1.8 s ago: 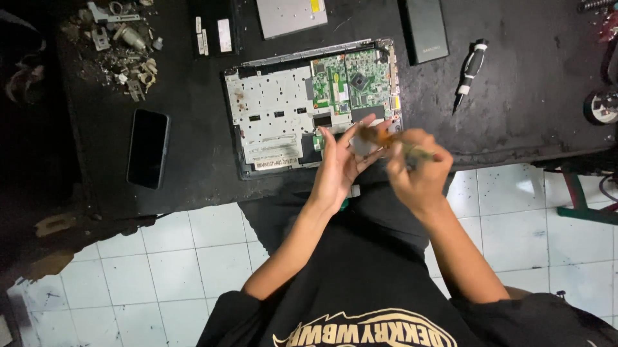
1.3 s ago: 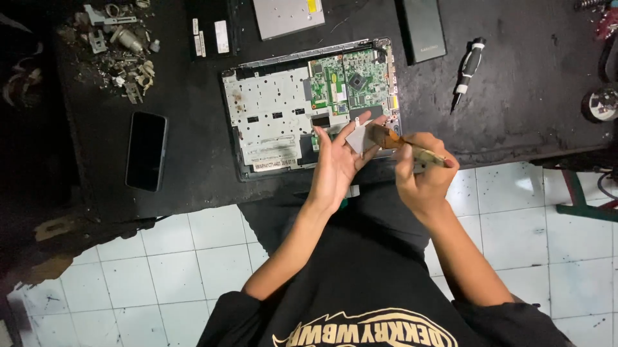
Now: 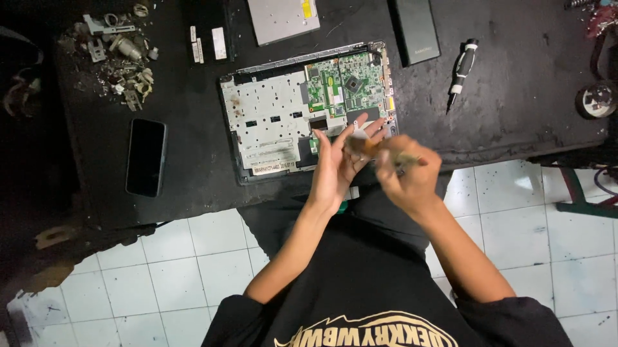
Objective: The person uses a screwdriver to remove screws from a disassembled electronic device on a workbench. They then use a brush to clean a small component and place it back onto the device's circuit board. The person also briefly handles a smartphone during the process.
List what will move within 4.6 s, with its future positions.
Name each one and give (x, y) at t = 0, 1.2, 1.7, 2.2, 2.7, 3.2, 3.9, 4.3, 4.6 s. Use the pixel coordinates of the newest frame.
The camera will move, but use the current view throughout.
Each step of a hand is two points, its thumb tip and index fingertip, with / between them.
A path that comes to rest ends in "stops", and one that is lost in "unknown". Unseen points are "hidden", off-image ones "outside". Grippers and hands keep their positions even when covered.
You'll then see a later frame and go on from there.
wooden-handled paintbrush: (384, 151) (395, 159) (412, 148) (416, 153) (434, 137) (410, 149) (424, 144) (156, 302) (197, 309)
small silver heatsink: (358, 139) (352, 137) (352, 143) (354, 141) (348, 132) (353, 139) (355, 137) (355, 122) (353, 125)
left hand: (310, 131)/(366, 114) (338, 128)/(361, 115) (347, 128)/(358, 135) (342, 132)/(348, 140) (353, 136)/(338, 130) (364, 145)/(361, 135) (365, 138)/(358, 140) (364, 122)/(362, 117) (365, 124)/(359, 124)
right hand: (381, 148)/(383, 156) (400, 156)/(397, 151) (420, 139)/(413, 146) (424, 148)/(412, 146) (452, 130)/(435, 130) (420, 145)/(411, 136) (445, 130)/(423, 137) outside (237, 286)/(194, 292)

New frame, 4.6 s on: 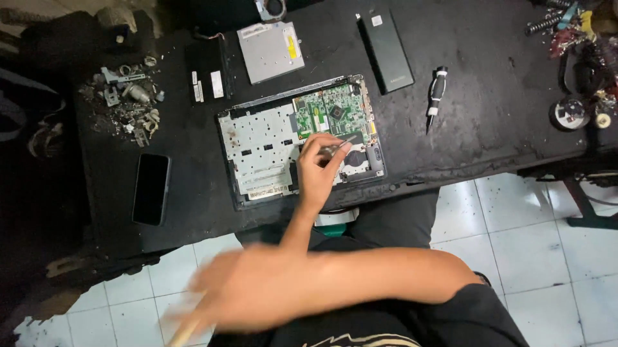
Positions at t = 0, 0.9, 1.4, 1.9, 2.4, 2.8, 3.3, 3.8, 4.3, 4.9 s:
wooden-handled paintbrush: (189, 328) (390, 161) (403, 150) (401, 153) (379, 156) (383, 157) (385, 158) (371, 171) (384, 156) (382, 161)
small silver heatsink: (334, 147) (337, 151) (345, 148) (339, 147) (344, 151) stops
left hand: (345, 147)/(340, 147) (346, 150)/(347, 145) (338, 150)/(339, 148) (327, 141)/(356, 138) (316, 136)/(366, 128) (318, 135)/(364, 126) (320, 135)/(363, 125) (322, 136)/(364, 126) (326, 138)/(365, 130) (325, 137)/(357, 125)
right hand: (229, 305)/(187, 310) (397, 158)/(392, 152) (415, 141)/(401, 142) (417, 152)/(403, 151) (373, 152)/(373, 156) (378, 152)/(378, 156) (372, 156)/(373, 162) (371, 161)/(371, 165) (383, 146)/(383, 152) (379, 149)/(378, 155)

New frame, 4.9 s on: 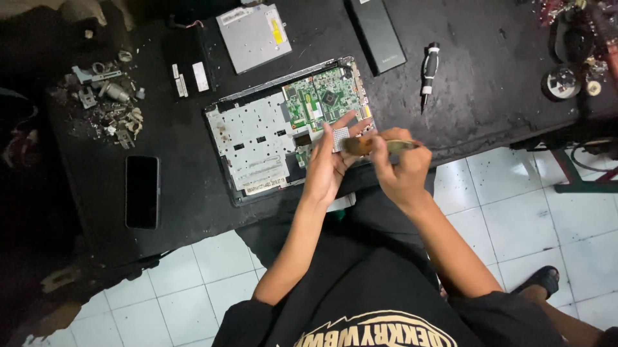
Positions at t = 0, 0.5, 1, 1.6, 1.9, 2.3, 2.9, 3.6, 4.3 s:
wooden-handled paintbrush: (381, 146) (376, 145) (404, 115) (396, 101) stops
small silver heatsink: (340, 140) (330, 138) (306, 140) (328, 133) (326, 111) (322, 93) stops
left hand: (321, 125)/(353, 109) (310, 127)/(339, 108) (312, 141)/(305, 139) (325, 127)/(328, 110) (328, 103)/(331, 90) (315, 94)/(309, 76) (322, 102)/(312, 81) stops
right hand: (378, 134)/(378, 140) (378, 137)/(369, 149) (394, 98)/(409, 96) (344, 144)/(340, 129) (340, 120)/(340, 113) (338, 102)/(341, 101) (335, 101)/(339, 101) (331, 93)/(329, 78) (330, 93)/(330, 77)

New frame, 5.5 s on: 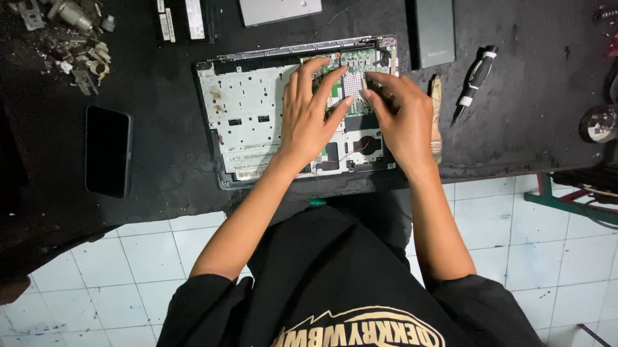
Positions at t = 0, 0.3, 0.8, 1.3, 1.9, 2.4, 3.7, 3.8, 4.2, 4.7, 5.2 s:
black and white screwdriver: (475, 82) (475, 82) (479, 75) (490, 85) (425, 131) (424, 131) (441, 195) (440, 194) (434, 195) (429, 179) (415, 93)
left hand: (350, 97)/(343, 68) (350, 97)/(343, 68) (350, 95)/(345, 69) (305, 59)/(310, 50) outside outside (350, 171)/(363, 179) (350, 170)/(365, 177) (354, 168)/(372, 171) (351, 153)/(369, 151) (349, 113)/(362, 82)
right hand: (365, 90)/(367, 73) (365, 91)/(367, 74) (470, 78)/(483, 65) (494, 97)/(523, 77) (431, 143)/(460, 108) (431, 143)/(460, 106) (410, 189)/(516, 254) (408, 186)/(513, 249) (395, 191)/(495, 244) (387, 173)/(502, 211) (397, 104)/(454, 93)

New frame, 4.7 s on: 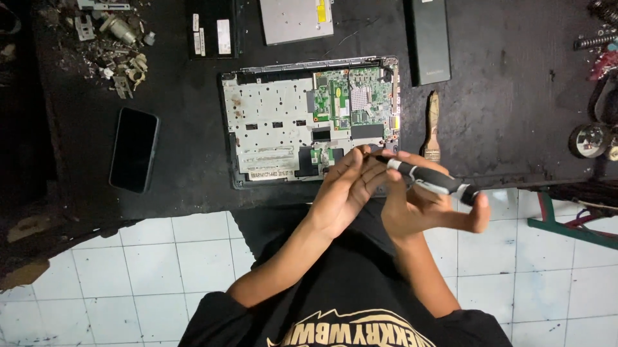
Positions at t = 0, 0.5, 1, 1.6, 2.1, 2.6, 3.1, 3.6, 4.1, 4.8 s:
black and white screwdriver: (428, 178) (413, 107) (402, 107) (389, 109) (384, 116) (389, 112) (385, 109) (384, 109) (380, 113) (384, 108)
black smartphone: (133, 149) (133, 149) (133, 149) (133, 149) (133, 149) (139, 138) (135, 143) stops
left hand: (357, 152)/(373, 151) (355, 120)/(368, 93) (356, 128)/(369, 95) (356, 127)/(368, 94) (357, 127)/(368, 94) (162, 137)/(146, 123) (152, 159)/(89, 140) (152, 159)/(88, 146) (151, 159)/(87, 146) (151, 160)/(92, 149)
right hand: (388, 165)/(489, 194) (399, 114)/(449, 102) (386, 111)/(424, 102) (383, 119)/(401, 106) (377, 118)/(398, 114) (383, 117)/(405, 112) (381, 117)/(403, 108) (380, 116)/(398, 107) (377, 112)/(389, 110) (378, 116)/(396, 102)

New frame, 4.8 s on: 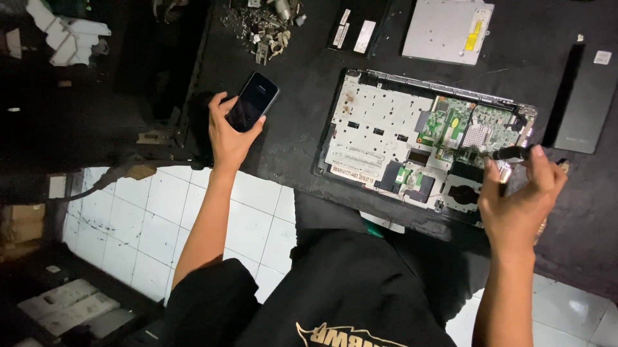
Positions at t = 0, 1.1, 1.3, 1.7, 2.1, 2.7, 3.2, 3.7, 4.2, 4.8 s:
black and white screwdriver: (510, 154) (511, 155) (502, 155) (503, 155) (506, 153) (498, 149) (502, 155) stops
right hand: (496, 159)/(533, 153) (497, 159)/(534, 153) (492, 155)/(522, 158) (495, 163)/(524, 153) (497, 163)/(529, 158) (485, 158)/(505, 141) (496, 159)/(519, 151) (490, 161)/(535, 147) (496, 160)/(524, 149) (495, 161)/(525, 148)

